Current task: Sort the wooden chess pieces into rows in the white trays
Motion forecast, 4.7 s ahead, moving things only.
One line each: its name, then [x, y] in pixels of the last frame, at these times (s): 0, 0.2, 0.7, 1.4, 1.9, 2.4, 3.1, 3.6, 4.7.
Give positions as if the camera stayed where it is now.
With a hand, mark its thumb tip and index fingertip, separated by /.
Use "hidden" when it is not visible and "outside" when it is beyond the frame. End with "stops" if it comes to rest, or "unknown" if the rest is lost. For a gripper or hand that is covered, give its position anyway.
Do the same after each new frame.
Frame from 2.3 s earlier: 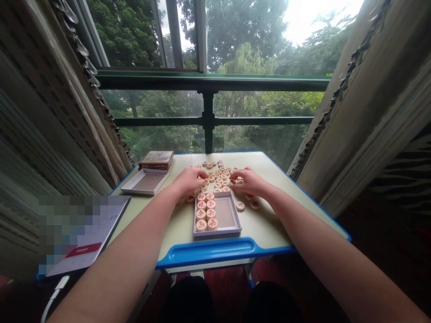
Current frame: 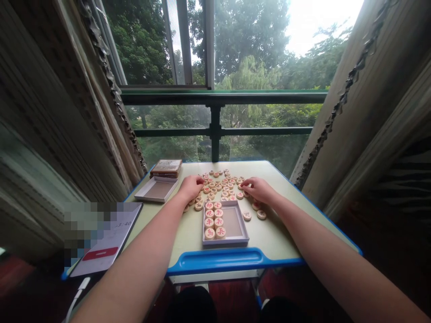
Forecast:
round wooden chess piece: hidden hidden hidden hidden [243, 187] [243, 189] [241, 188] [235, 203] [235, 207]
left hand: [202, 185]/[205, 182] [204, 186]/[207, 183] [204, 185]/[210, 183] [210, 189]/[212, 187] [210, 189]/[211, 186] [197, 182]/[203, 177] [202, 181]/[210, 177] unknown
right hand: [243, 185]/[241, 187] [245, 184]/[242, 185] [252, 185]/[245, 184] [257, 184]/[251, 184] [241, 186]/[241, 186] [241, 187]/[240, 187] [239, 186]/[240, 187] [233, 207]/[231, 205] [235, 211]/[235, 209]

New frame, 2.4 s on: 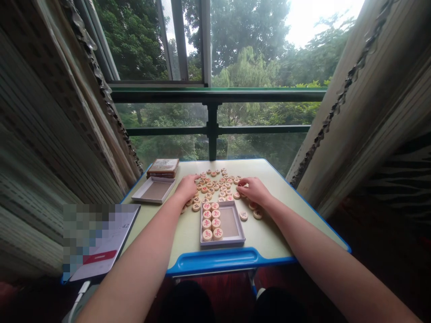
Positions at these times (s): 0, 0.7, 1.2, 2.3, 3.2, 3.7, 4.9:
round wooden chess piece: [240, 188] [238, 188] [232, 204] [232, 207] stops
round wooden chess piece: hidden hidden hidden hidden hidden [211, 174] [227, 187]
right hand: [238, 187]/[238, 186] [236, 186]/[237, 187] [230, 208]/[228, 206] [232, 212]/[232, 210] [232, 212]/[232, 209] [232, 212]/[232, 209] [230, 192]/[229, 188]

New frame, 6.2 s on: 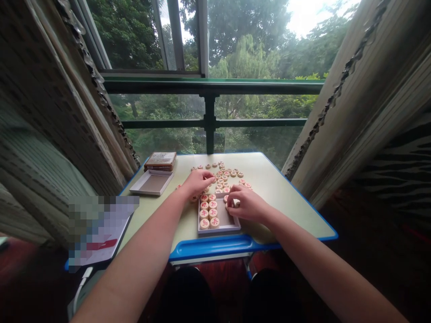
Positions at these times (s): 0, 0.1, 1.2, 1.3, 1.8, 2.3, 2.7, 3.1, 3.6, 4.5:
left hand: [215, 178]/[215, 180] [215, 178]/[215, 180] [199, 182]/[202, 179] [197, 182]/[202, 179] [190, 180]/[197, 179] [193, 174]/[198, 173] [206, 172]/[206, 173] [202, 174]/[204, 175] [213, 171]/[212, 164] [221, 173]/[221, 167]
right hand: [230, 207]/[228, 208] [229, 207]/[228, 207] [250, 182]/[244, 179] [247, 182]/[242, 179] [242, 181]/[237, 181] [230, 174]/[224, 173] [230, 176]/[225, 176] [229, 176]/[223, 178] [223, 170]/[219, 168] [220, 172]/[219, 168]

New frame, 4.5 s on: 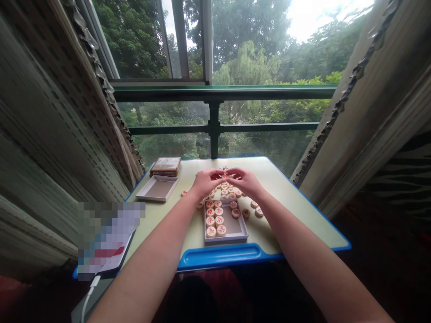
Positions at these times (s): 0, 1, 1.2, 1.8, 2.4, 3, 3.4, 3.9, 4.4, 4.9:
round wooden chess piece: [225, 176] [234, 203] stops
round wooden chess piece: hidden hidden hidden hidden hidden [207, 186] [207, 186] [230, 186] [230, 187] [234, 192]
left hand: [227, 180]/[226, 174] [225, 191]/[230, 190] [224, 194]/[230, 196] [225, 198]/[232, 201] [209, 188]/[212, 186] [208, 187]/[209, 186] [210, 185]/[209, 185] [234, 187]/[232, 184] [233, 186]/[231, 186] [225, 189]/[225, 186]
right hand: [226, 179]/[224, 174] [236, 206]/[232, 201] [236, 206]/[231, 201] [250, 186]/[245, 186] [237, 185]/[236, 186] [237, 185]/[237, 183] [236, 183]/[234, 180] [232, 184]/[231, 180] [231, 190]/[230, 184] [233, 194]/[232, 189]

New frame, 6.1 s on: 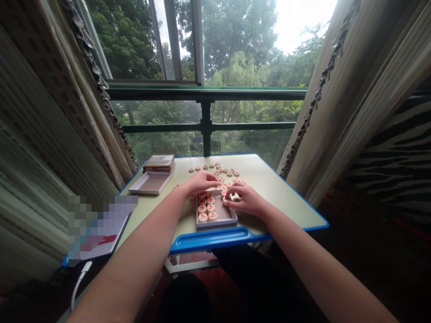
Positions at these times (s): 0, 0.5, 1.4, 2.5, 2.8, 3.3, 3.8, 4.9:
left hand: [222, 185]/[220, 185] [220, 183]/[220, 184] [201, 178]/[204, 175] [199, 179]/[201, 176] [201, 180]/[201, 179] [199, 177]/[199, 174] [182, 186]/[184, 182] [207, 177]/[207, 179]
right hand: [226, 202]/[226, 199] [226, 200]/[227, 198] [230, 184]/[225, 181] [228, 181]/[228, 181] [229, 181]/[228, 182] [229, 180]/[228, 181] [227, 181]/[227, 181] [233, 176]/[232, 176]

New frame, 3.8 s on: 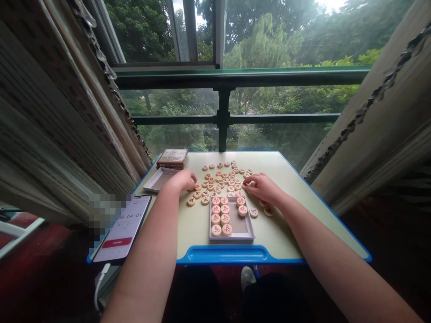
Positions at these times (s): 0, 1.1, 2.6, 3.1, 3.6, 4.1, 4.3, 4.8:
left hand: [194, 187]/[197, 182] [222, 179]/[222, 180] [217, 177]/[218, 180] [216, 185]/[218, 186] [216, 186]/[217, 187] [214, 186]/[216, 187] [214, 185]/[215, 187] [205, 189]/[213, 185]
right hand: [244, 186]/[244, 185] [251, 181]/[249, 180] [255, 193]/[252, 193] [254, 199]/[252, 197] stops

